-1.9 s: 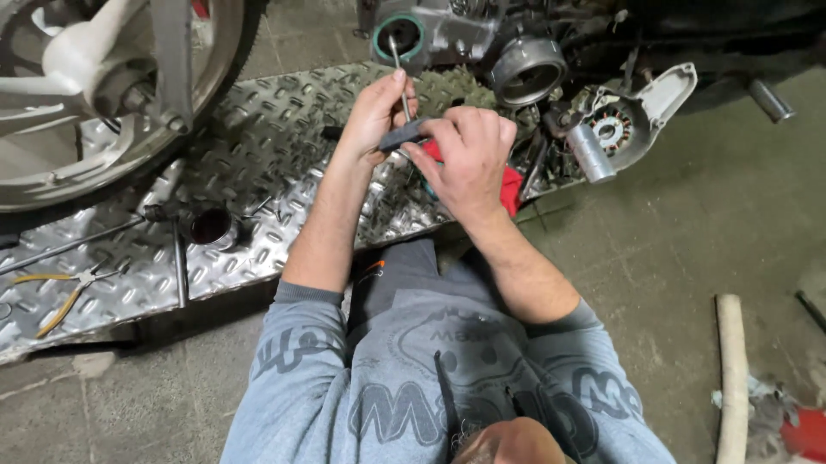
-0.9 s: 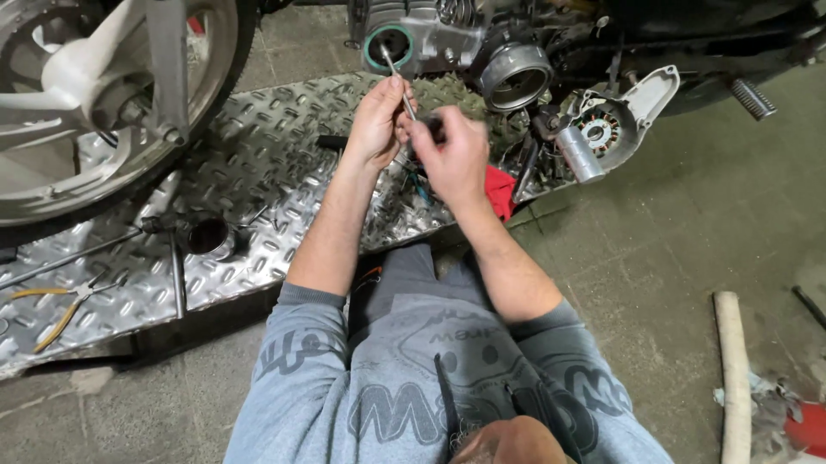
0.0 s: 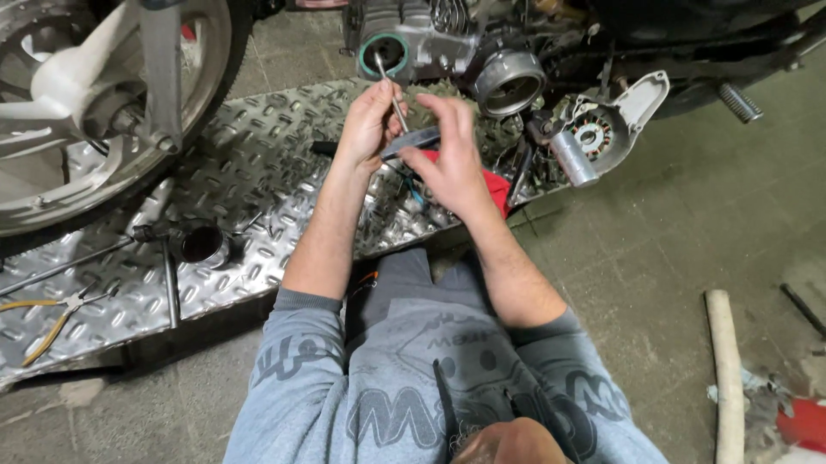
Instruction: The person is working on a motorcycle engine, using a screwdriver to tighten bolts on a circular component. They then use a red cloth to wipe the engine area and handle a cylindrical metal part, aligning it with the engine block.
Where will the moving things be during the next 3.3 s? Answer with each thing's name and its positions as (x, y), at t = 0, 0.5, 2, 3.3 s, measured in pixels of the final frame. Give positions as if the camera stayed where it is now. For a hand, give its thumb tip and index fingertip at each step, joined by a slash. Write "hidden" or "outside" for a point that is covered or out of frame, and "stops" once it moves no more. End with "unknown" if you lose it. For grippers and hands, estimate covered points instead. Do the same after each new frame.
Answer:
T-handle socket wrench with dark grey grip: (396, 111) (384, 97) (399, 157) (370, 151)
left hand: (385, 79)/(398, 96) (414, 110)/(428, 110) (389, 143)/(408, 144) (365, 154)/(358, 152)
right hand: (412, 138)/(429, 91) (378, 140)/(369, 126) (402, 197)/(395, 188) (479, 97)/(537, 51)

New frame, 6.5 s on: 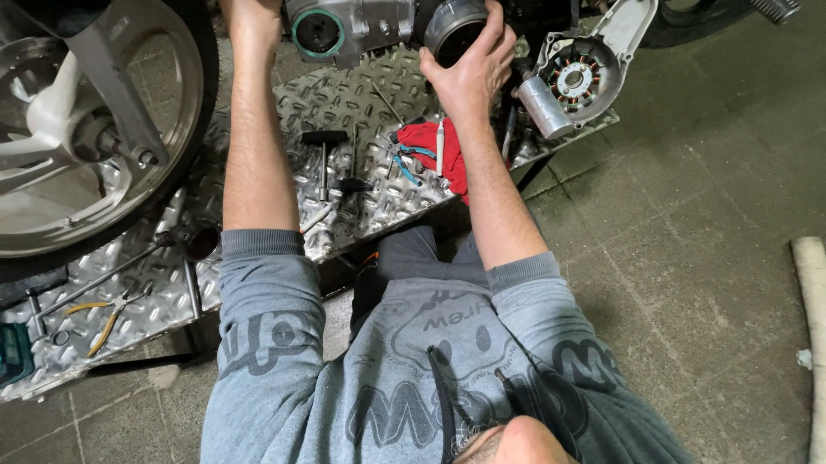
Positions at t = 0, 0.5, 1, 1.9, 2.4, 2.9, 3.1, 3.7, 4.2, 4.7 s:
right hand: (427, 53)/(496, 0) (428, 57)/(490, 1) (428, 56)/(491, 2) (424, 51)/(497, 6) (425, 46)/(501, 10) (424, 43)/(499, 12) (430, 36)/(506, 13) (427, 43)/(504, 10) (426, 49)/(500, 9) (427, 50)/(502, 6)

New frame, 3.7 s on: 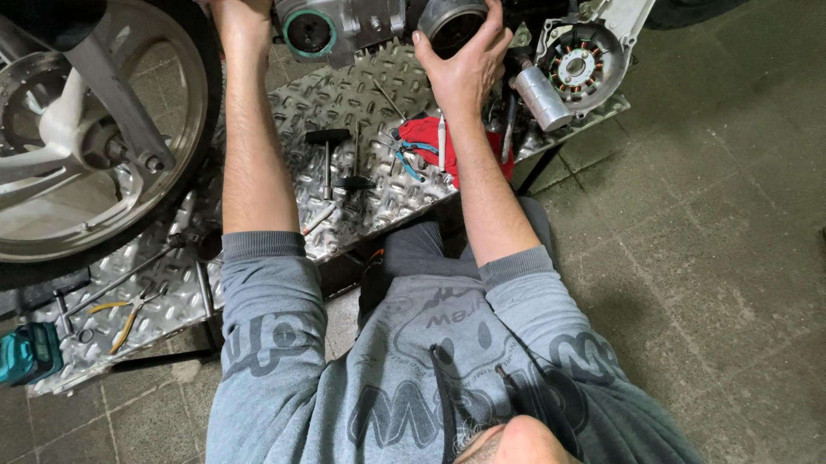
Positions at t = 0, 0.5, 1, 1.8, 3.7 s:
right hand: (419, 37)/outside (419, 43)/outside (420, 45)/outside (418, 48)/outside (422, 132)/(421, 118)

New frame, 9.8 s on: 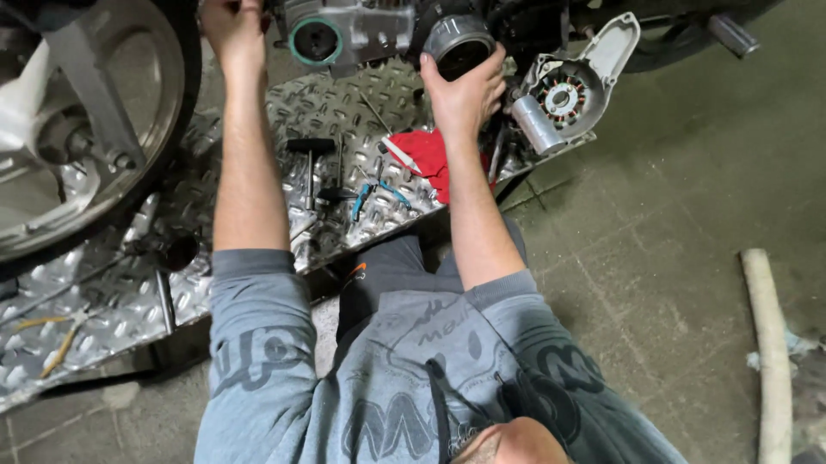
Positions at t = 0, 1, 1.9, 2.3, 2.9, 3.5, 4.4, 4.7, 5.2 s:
cylindrical metal flywheel rotor: (460, 49) (442, 54) (453, 49) (456, 52) (451, 55) (453, 54) stops
left hand: outside (289, 53)/(294, 56) stops
right hand: (423, 57)/(502, 39) (451, 89)/(442, 29) (420, 66)/(495, 17) (424, 67)/(494, 21) (424, 75)/(483, 21) (425, 73)/(487, 21) (423, 68)/(492, 21) stops

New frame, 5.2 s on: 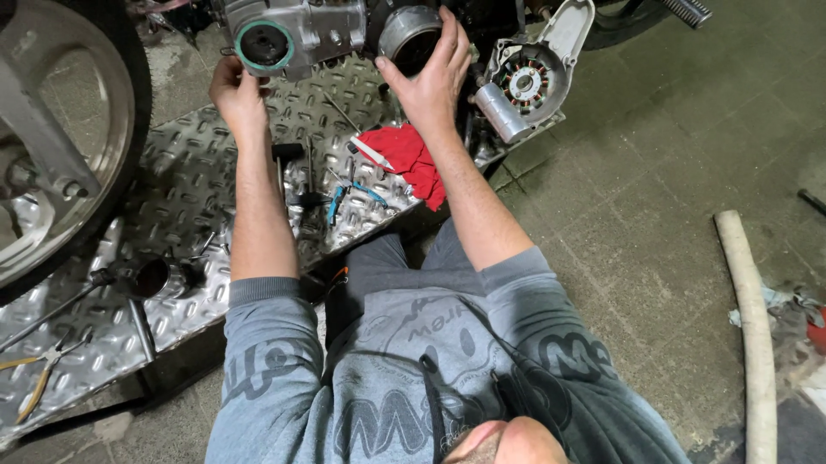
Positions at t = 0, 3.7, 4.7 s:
cylindrical metal flywheel rotor: (410, 41) (404, 15) (404, 15)
white marker pen: (370, 152) hidden (456, 20)
left hand: (247, 55)/(250, 63) (369, 244)/(370, 250) (372, 245)/(374, 248)

